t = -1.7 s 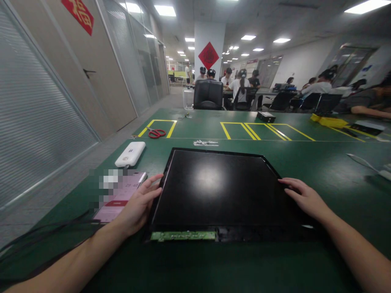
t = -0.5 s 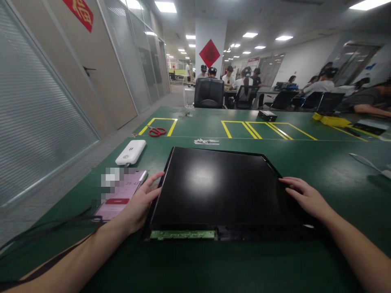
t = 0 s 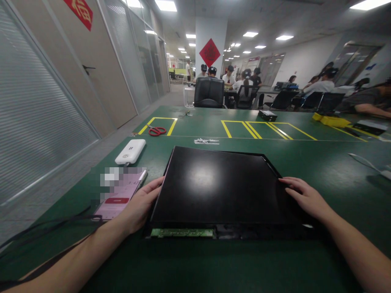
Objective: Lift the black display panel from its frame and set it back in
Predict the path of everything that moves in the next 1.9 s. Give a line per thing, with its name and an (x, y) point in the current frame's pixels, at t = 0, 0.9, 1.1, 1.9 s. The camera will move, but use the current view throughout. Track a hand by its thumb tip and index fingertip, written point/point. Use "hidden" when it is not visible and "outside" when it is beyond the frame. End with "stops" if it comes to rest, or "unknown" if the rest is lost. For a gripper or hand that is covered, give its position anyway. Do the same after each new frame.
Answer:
left hand: (172, 189)/(172, 177) (164, 193)/(174, 176) (165, 193)/(173, 179) (171, 193)/(173, 175)

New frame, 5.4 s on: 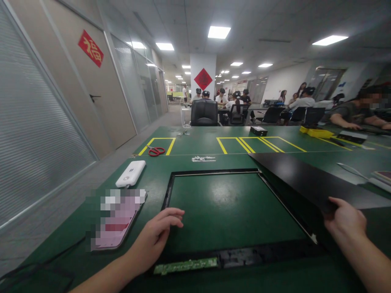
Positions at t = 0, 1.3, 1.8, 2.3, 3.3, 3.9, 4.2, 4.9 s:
black display panel: hidden (243, 189) (228, 202) (219, 202) (222, 205) (223, 205) (224, 203) (227, 206)
left hand: (169, 226)/(182, 229) (168, 200)/(170, 191) (170, 207)/(170, 189) (168, 205)/(165, 186) (170, 207)/(168, 189) (175, 208)/(172, 190) (173, 206)/(170, 192) (176, 221)/(185, 204)

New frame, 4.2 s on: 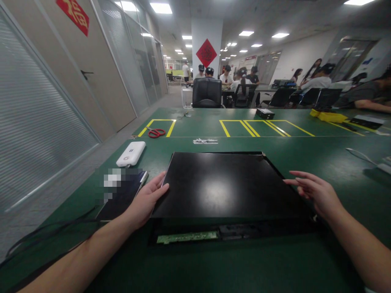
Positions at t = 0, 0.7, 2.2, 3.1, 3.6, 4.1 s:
left hand: (173, 185)/(171, 171) (177, 199)/(185, 183) (170, 190)/(173, 181) (172, 191)/(176, 184) (183, 222)/(196, 210) (185, 220)/(197, 207)
right hand: (294, 178)/(290, 173) (289, 181)/(287, 177) (289, 182)/(286, 179) (293, 181)/(294, 177) (293, 182)/(295, 177) (288, 187)/(298, 183)

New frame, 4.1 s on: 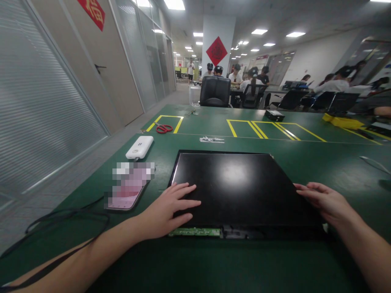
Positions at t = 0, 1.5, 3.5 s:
left hand: (189, 215)/(202, 204) (168, 222)/(197, 204) (174, 222)/(194, 204)
right hand: (296, 192)/(307, 189) (298, 187)/(309, 190) (300, 190)/(297, 188)

